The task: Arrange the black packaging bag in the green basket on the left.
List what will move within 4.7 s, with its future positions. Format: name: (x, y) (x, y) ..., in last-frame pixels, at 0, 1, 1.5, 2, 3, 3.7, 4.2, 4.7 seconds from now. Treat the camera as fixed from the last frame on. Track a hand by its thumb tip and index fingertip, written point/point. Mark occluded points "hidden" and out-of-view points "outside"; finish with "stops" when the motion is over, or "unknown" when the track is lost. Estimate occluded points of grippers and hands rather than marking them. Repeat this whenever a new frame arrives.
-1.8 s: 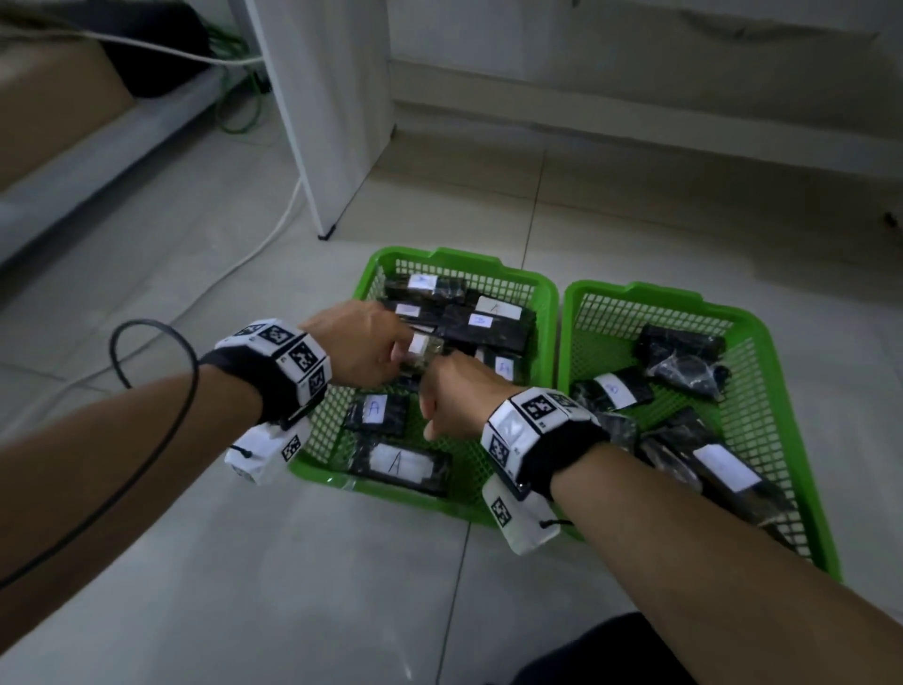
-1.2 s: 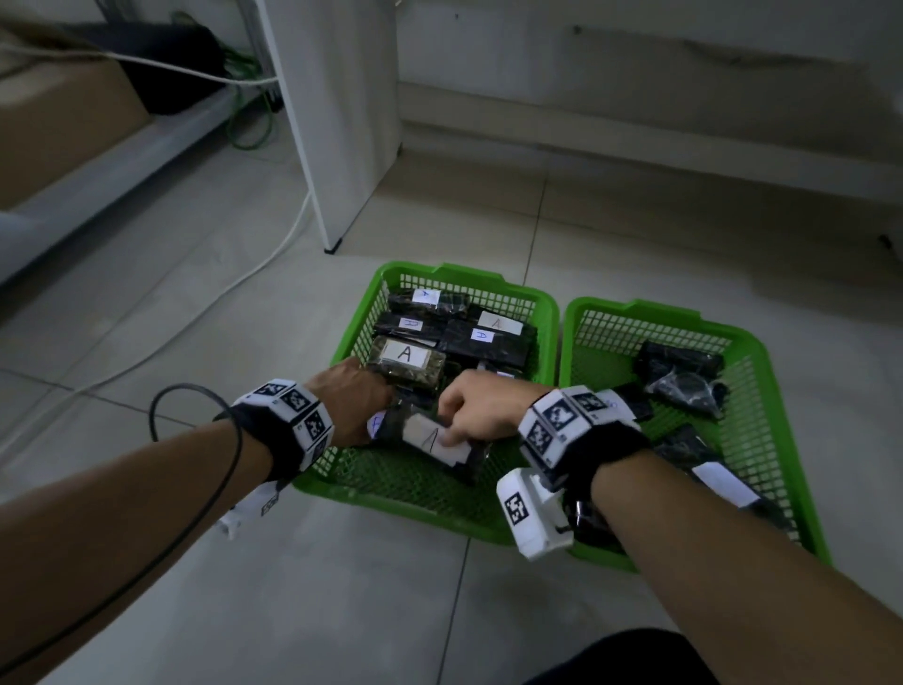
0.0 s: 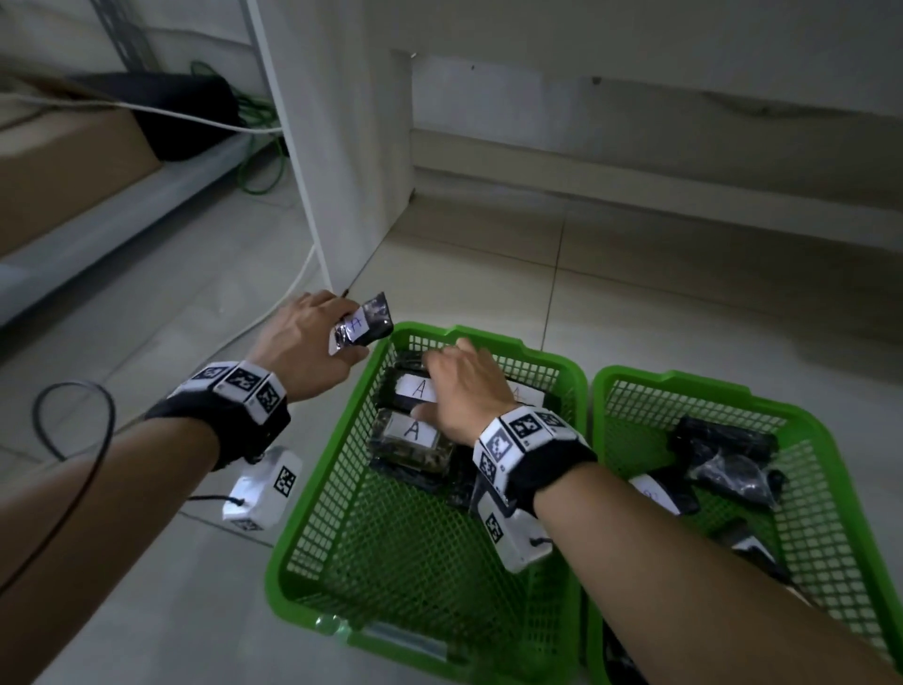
small black bag labeled A: (361, 323) (503, 499) stops
black bag with square A label: (525, 395) (508, 389) (443, 390) (494, 375) hidden (519, 387) stops
left hand: (367, 351)/(357, 315) (448, 417)/(436, 384) (422, 408)/(429, 366) (483, 416)/(493, 352) (476, 440)/(474, 386) (473, 420)/(475, 385) (461, 482)/(466, 454) (485, 491)/(483, 483)
right hand: (410, 412)/(437, 385) (522, 455)/(527, 409) (437, 440)/(450, 388) (506, 418)/(514, 359) (526, 402)/(534, 399) (545, 428)/(542, 422) (548, 520)/(557, 519) (525, 500)/(523, 484)

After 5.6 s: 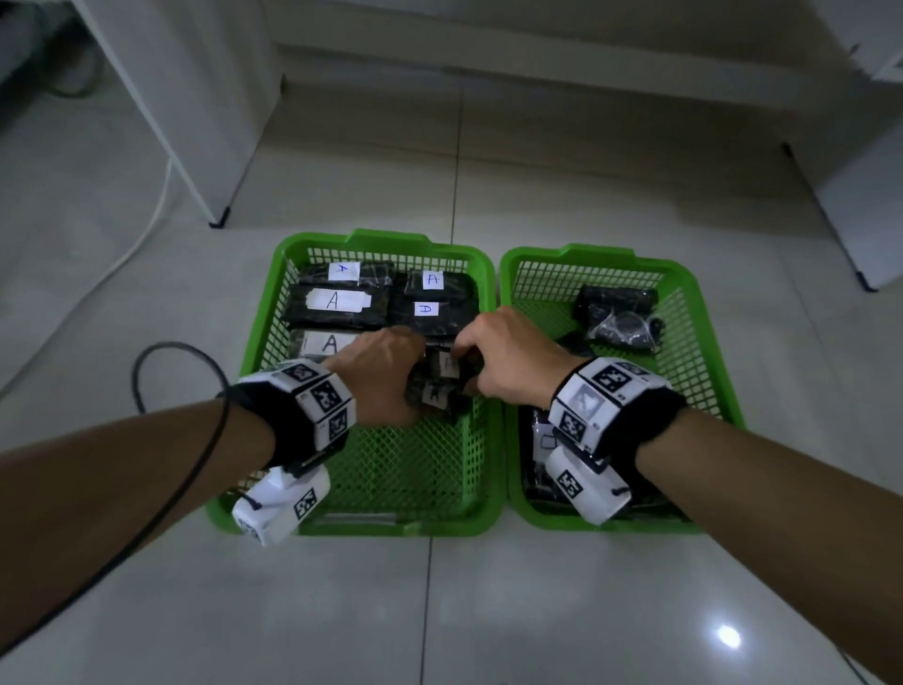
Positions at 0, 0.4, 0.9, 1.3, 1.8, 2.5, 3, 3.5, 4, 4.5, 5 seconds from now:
small black bag labeled A: (435, 395) (381, 396) (373, 387) (374, 388) (399, 365) (412, 367) (431, 372) (451, 377) (410, 367) (413, 381) (407, 389)
small black bag labeled A: (449, 364) (438, 377) (415, 385) (418, 386) (443, 386) (448, 390) (448, 390) (443, 384) (438, 379) (459, 343) (455, 344)
left hand: (418, 413)/(415, 376) (367, 425)/(363, 375) (364, 411)/(352, 367) (363, 410)/(352, 365) (398, 391)/(378, 340) (431, 387)/(417, 340) (496, 389)/(489, 367) (457, 402)/(443, 362) (407, 397)/(409, 355) (409, 405)/(421, 366) (405, 410)/(417, 375)
right hand: (476, 389)/(459, 373) (459, 380)/(458, 369) (442, 407)/(439, 395) (446, 410)/(446, 381) (465, 388)/(459, 371) (482, 329)/(490, 339) (656, 417)/(660, 422) (508, 416)/(514, 414) (449, 392)/(442, 372) (463, 377)/(473, 337) (456, 375)/(465, 334)

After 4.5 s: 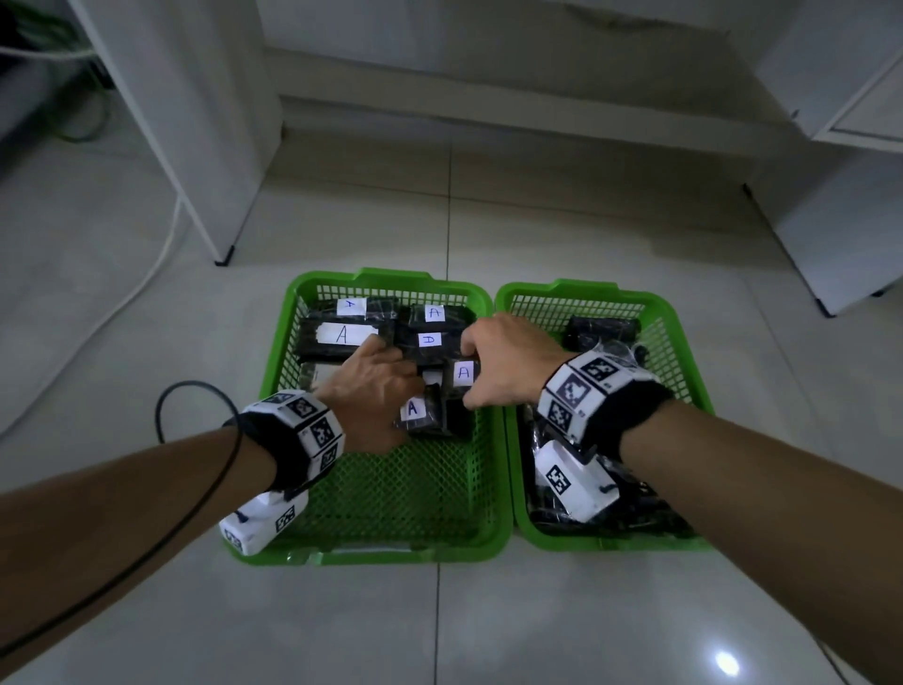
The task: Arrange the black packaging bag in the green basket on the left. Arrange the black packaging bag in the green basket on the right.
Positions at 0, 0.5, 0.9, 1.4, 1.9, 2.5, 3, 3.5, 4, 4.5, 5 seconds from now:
small black bag labeled A: (461, 374) (458, 376) (463, 356) (425, 393) (401, 391) (414, 401) hidden hidden hidden hidden hidden
left hand: (416, 435)/(425, 397) (412, 440)/(421, 405) (419, 434)/(426, 387) (409, 431)/(397, 349) (398, 422)/(390, 326) (451, 371)/(444, 322) (476, 339)/(477, 342) (434, 386)/(444, 353) (448, 430)/(443, 353) (435, 426)/(437, 351) (456, 427)/(453, 344)
right hand: (468, 407)/(474, 369) (460, 405)/(467, 366) (460, 393)/(472, 351) (429, 421)/(439, 396) (412, 436)/(416, 396) (528, 346)/(547, 347) (602, 359)/(609, 374) (477, 321)/(476, 323) (453, 349)/(468, 315) (449, 380)/(467, 339) (460, 347)/(485, 337)

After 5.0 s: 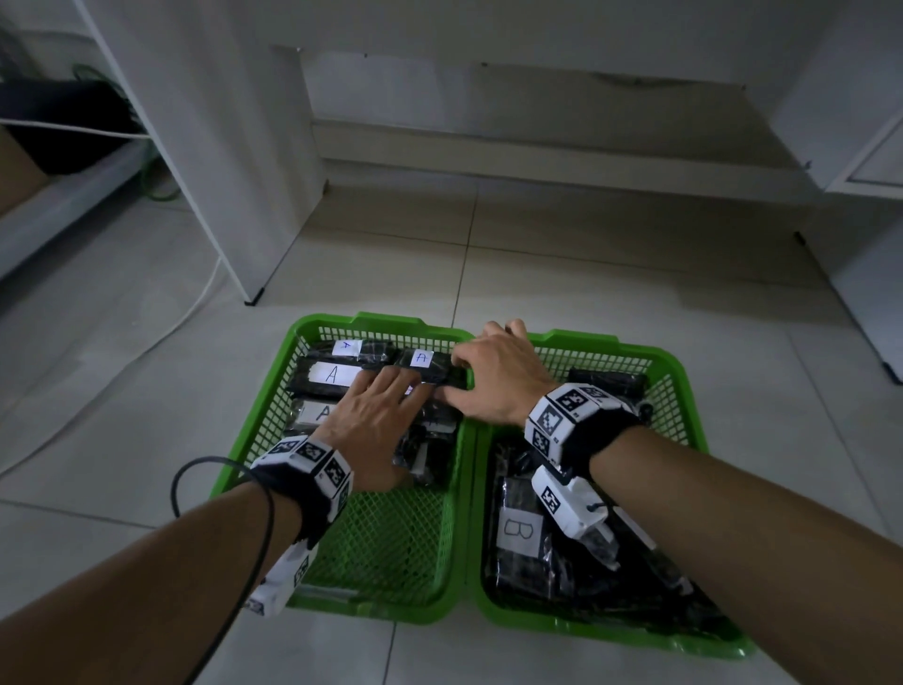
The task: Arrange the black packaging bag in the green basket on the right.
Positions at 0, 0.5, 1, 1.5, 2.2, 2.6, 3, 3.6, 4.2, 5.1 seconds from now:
black bag with large B label: (519, 532) (519, 532) (519, 532) (523, 522) (569, 380) (534, 390) (537, 391) (545, 391) (547, 407) (539, 395)
narrow black bag labeled B: (608, 383) (608, 383) (608, 383) (608, 383) (608, 383) (608, 383) (608, 383) (608, 383) (599, 399) (592, 402)
left hand: (423, 475)/(431, 390) (516, 390)/(514, 391) (570, 511)/(558, 489) (554, 467)/(539, 465) (506, 382)/(510, 338) (506, 399)/(515, 348) (502, 396)/(523, 363) (528, 413)/(542, 389) (531, 418)/(541, 425) (522, 411)/(548, 401)
right hand: (432, 393)/(462, 385) (565, 394)/(579, 400) (582, 589)/(565, 507) (569, 514)/(569, 506) (595, 375)/(604, 363) (578, 375)/(566, 369) (590, 383)/(577, 385) (622, 445)/(629, 435) (634, 411)/(629, 412) (607, 432)/(611, 401)

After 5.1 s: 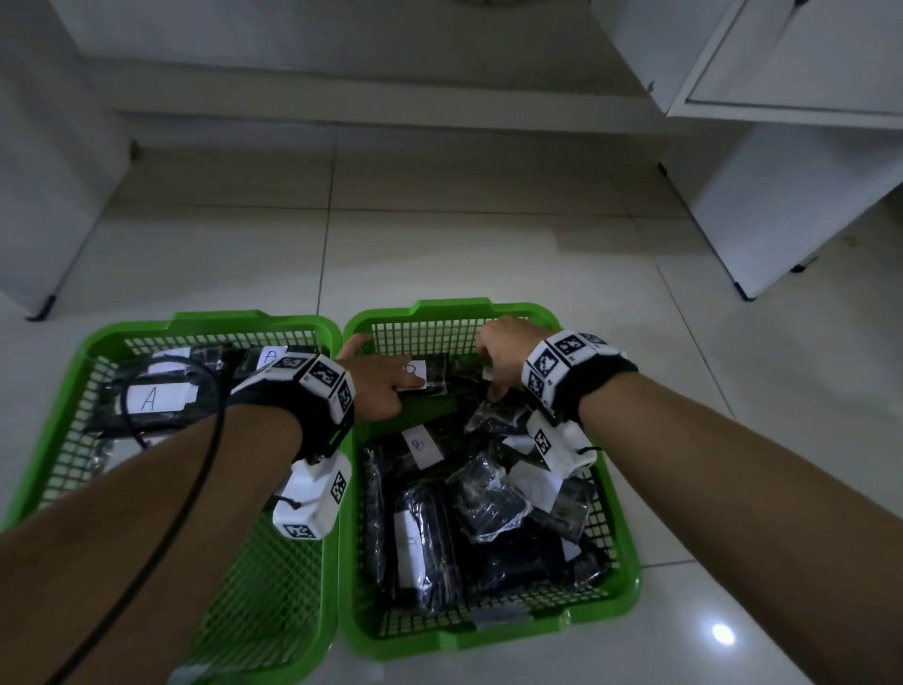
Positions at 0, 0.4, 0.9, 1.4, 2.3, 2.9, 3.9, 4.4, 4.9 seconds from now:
narrow black bag labeled B: (473, 373) (472, 367) (466, 375) (493, 372) stops
glossy black bag labeled B: (498, 417) (498, 417) (498, 417) (494, 425) (438, 373) (417, 389) (431, 416) hidden hidden
flat black bag with blue B label: (422, 446) (422, 446) (422, 446) (422, 446) (422, 446) (422, 446) (523, 354) (539, 332) (554, 329)
left hand: (396, 398)/(428, 380) (403, 395)/(426, 380) (409, 400)/(424, 381) (408, 402)/(426, 376) (418, 374)/(421, 319) (401, 392)/(412, 366) (405, 446)/(424, 391) (516, 433)/(509, 419) (568, 445)/(540, 449)
right hand: (493, 401)/(494, 367) (498, 360)/(487, 357) (496, 367)/(487, 364) (521, 447)/(511, 413) (446, 366)/(437, 343) (440, 444)/(440, 421) (539, 354)/(547, 358) (557, 344)/(552, 345) (564, 349)/(554, 349)

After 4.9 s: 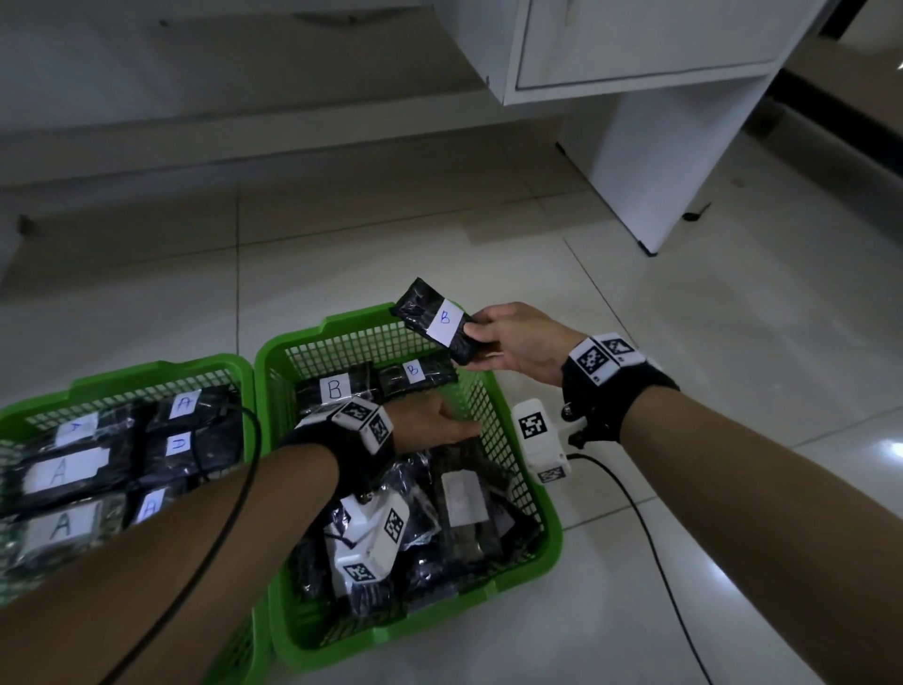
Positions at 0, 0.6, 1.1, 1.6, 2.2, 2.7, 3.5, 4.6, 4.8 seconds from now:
flat black bag with blue B label: (443, 321) (423, 400) (414, 395) (400, 398) (411, 403) (411, 403) (411, 403) hidden hidden
long olive-black bag with white label: (464, 499) (464, 499) (464, 499) (464, 499) (464, 499) (441, 461) (266, 462) (298, 427) (292, 421)
small crinkled black bag labeled B: (416, 508) (416, 508) (416, 508) (416, 508) (416, 508) (416, 508) (388, 483) (391, 404) (387, 392)
left hand: (482, 425)/(459, 435) (455, 456)/(449, 455) (369, 389)/(377, 391) (352, 435)/(373, 372) (416, 454)/(412, 445) (396, 439)/(391, 427) (223, 399)/(294, 414) (347, 428)/(344, 415) (343, 428)/(340, 405)
right hand: (466, 336)/(460, 338) (443, 385)/(451, 387) (444, 411)/(436, 396) (428, 394)/(414, 372) (430, 425)/(430, 428) (443, 415)/(439, 406) (410, 476)/(405, 460) (392, 436)/(376, 391) (391, 423)/(396, 364)

